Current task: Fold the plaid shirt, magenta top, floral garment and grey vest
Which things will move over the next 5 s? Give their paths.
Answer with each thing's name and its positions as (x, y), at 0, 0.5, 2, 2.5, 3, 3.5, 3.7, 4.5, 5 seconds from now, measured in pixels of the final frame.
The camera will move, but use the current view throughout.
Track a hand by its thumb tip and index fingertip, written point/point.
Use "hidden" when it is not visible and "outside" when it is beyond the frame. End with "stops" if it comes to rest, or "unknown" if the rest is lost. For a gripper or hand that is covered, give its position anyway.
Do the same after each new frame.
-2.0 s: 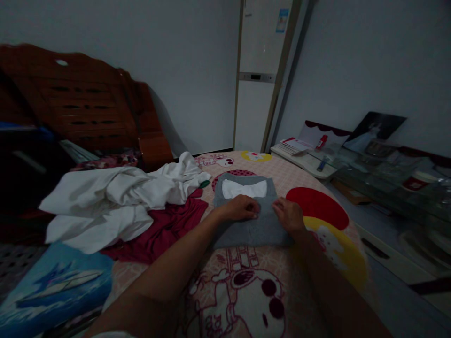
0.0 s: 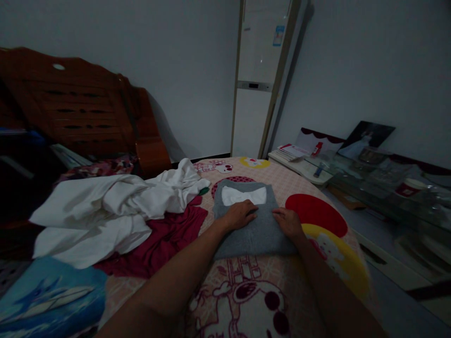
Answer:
left hand: (256, 216)/(258, 209) (256, 215)/(258, 209) (251, 211)/(254, 205) (237, 213)/(238, 208) (239, 209)/(240, 206) (236, 205)/(239, 205) (231, 198)/(234, 195) (220, 189)/(219, 187) (226, 188)/(225, 182)
right hand: (274, 214)/(271, 212) (274, 214)/(270, 212) (274, 214)/(270, 212) (274, 214)/(270, 212) (274, 215)/(270, 212) (274, 214)/(270, 212) (274, 215)/(270, 212) (271, 197)/(269, 191) (267, 189)/(270, 188)

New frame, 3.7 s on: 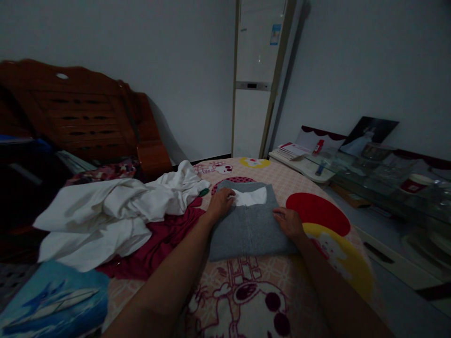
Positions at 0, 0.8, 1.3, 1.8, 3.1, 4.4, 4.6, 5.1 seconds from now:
left hand: (231, 199)/(234, 196) (220, 191)/(219, 188) (226, 190)/(225, 184) (223, 190)/(220, 173) (218, 233)/(230, 233) (210, 207)/(215, 203) (214, 210)/(218, 207) (216, 206)/(219, 207)
right hand: (275, 215)/(271, 212) (271, 197)/(270, 191) (267, 189)/(270, 188) (276, 189)/(276, 184) (285, 224)/(277, 227) (281, 206)/(281, 212) stops

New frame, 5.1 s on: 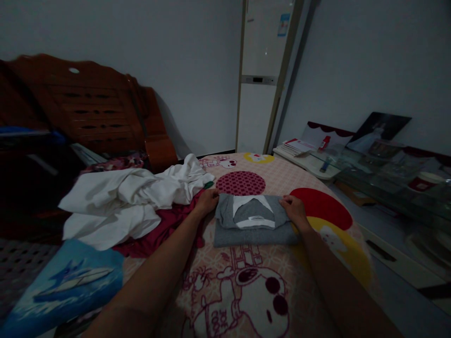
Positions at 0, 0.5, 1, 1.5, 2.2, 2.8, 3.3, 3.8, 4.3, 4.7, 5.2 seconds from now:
left hand: (220, 198)/(223, 199) (217, 197)/(219, 195) (217, 200)/(217, 197) (224, 215)/(227, 196) (216, 211)/(223, 207) (220, 211)/(228, 206) (240, 218)/(242, 202) (247, 223)/(249, 206) (247, 224)/(252, 207) (248, 224)/(260, 222) (246, 225)/(256, 225)
right hand: (280, 201)/(282, 203) (260, 208)/(256, 205) (232, 216)/(230, 223) (236, 211)/(234, 215) (222, 231)/(217, 221) (234, 221)/(228, 220) (255, 209)/(251, 201) (254, 210)/(251, 202) (261, 202)/(254, 201) (260, 204)/(254, 202) (260, 220)/(258, 217)

